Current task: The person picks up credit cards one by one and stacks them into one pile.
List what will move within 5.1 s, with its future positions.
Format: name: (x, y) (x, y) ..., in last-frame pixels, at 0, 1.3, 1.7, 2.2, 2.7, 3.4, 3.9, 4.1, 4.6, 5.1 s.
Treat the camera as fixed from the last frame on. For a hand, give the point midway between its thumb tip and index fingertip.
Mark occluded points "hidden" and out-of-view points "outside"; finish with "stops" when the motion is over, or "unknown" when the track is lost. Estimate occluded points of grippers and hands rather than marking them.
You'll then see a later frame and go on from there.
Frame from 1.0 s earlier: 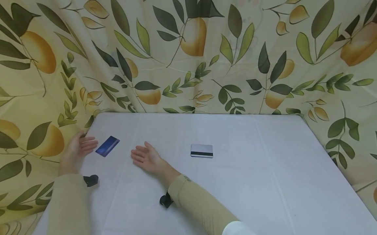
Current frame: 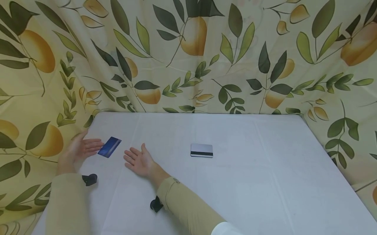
blue credit card: (110, 147) (120, 151) (121, 151) (121, 150) (121, 150) (126, 152) (134, 151) (137, 151) (142, 150) (147, 148)
left hand: (103, 135) (113, 137) (114, 137) (114, 136) (116, 138) (123, 142) (132, 143) (136, 145) (142, 149) (144, 151)

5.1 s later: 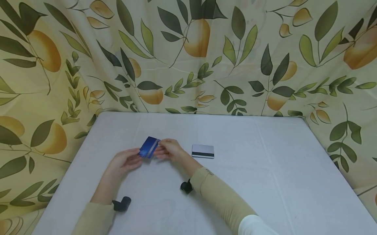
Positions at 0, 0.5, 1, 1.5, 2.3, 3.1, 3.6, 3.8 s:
blue credit card: (149, 148) (151, 145) (153, 147) (162, 151) (170, 155) (185, 149) (197, 146) (200, 147)
left hand: (146, 151) (153, 152) (155, 154) (161, 156) (168, 159) (183, 153) (195, 149) (198, 150)
right hand: (165, 143) (168, 142) (170, 143) (180, 148) (189, 154) (202, 150) (215, 149) (218, 149)

